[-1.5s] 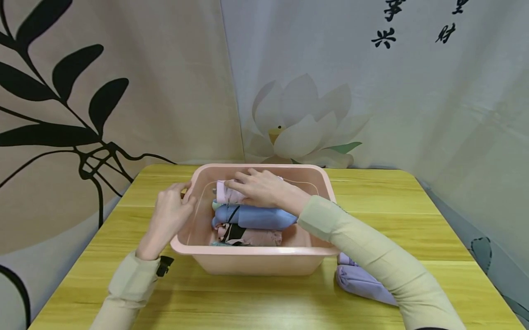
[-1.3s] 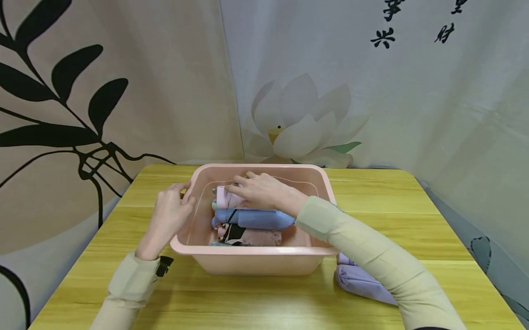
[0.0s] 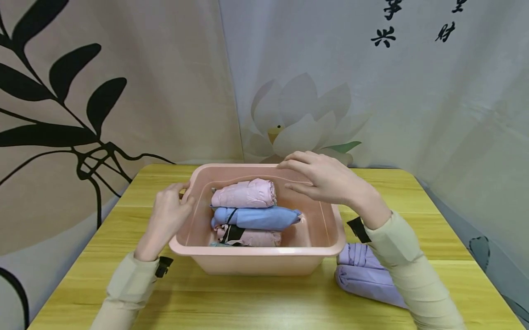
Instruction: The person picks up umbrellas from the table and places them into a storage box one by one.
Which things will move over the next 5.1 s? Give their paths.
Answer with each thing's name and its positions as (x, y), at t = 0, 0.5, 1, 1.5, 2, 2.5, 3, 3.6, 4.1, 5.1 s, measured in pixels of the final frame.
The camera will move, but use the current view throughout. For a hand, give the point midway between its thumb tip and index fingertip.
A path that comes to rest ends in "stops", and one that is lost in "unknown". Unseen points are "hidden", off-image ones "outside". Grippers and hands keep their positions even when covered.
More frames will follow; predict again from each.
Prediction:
purple folded umbrella with wrist loop: (370, 257) (370, 257) (370, 257) (373, 255) (373, 252) (374, 252) (374, 248) (375, 223) (380, 202) (359, 171)
right hand: (278, 179) (332, 196) (352, 233) (355, 252) (355, 245) (355, 250) (356, 246) (358, 224) (366, 203) (347, 172)

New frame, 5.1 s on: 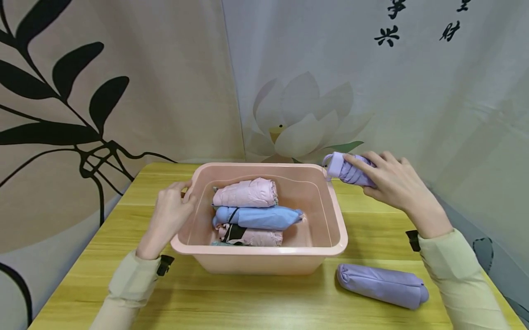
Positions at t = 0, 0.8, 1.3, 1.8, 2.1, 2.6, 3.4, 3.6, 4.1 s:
purple folded umbrella with wrist loop: (361, 171) (309, 162) (280, 165) (253, 177) (247, 183) (240, 196) (258, 234) stops
right hand: (350, 172) (292, 166) (265, 167) (237, 180) (230, 186) (227, 200) (234, 198) (243, 194) (283, 195)

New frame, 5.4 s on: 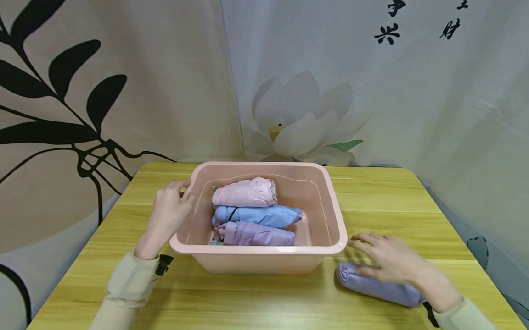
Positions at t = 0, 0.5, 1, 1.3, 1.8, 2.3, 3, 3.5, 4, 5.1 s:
lavender umbrella in a sleeve: (381, 285) (381, 283) (382, 278) (386, 267) (391, 244) (399, 226) (390, 204) (368, 191) (333, 182) (265, 182)
right hand: (345, 256) (347, 279) (350, 272) (355, 262) (359, 243) (365, 225) (358, 206) (338, 193) (302, 185) (234, 191)

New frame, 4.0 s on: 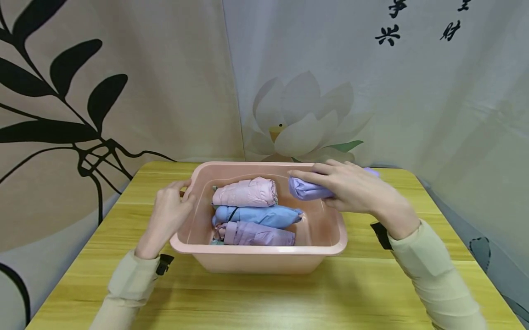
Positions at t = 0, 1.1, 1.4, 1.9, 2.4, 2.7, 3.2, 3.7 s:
lavender umbrella in a sleeve: (335, 182) (266, 183) (258, 191) (256, 200) (255, 206) (255, 207) (256, 210) (255, 213)
right hand: (303, 185) (235, 191) (226, 191) (220, 199) (224, 203) (225, 206) (225, 209) (222, 209)

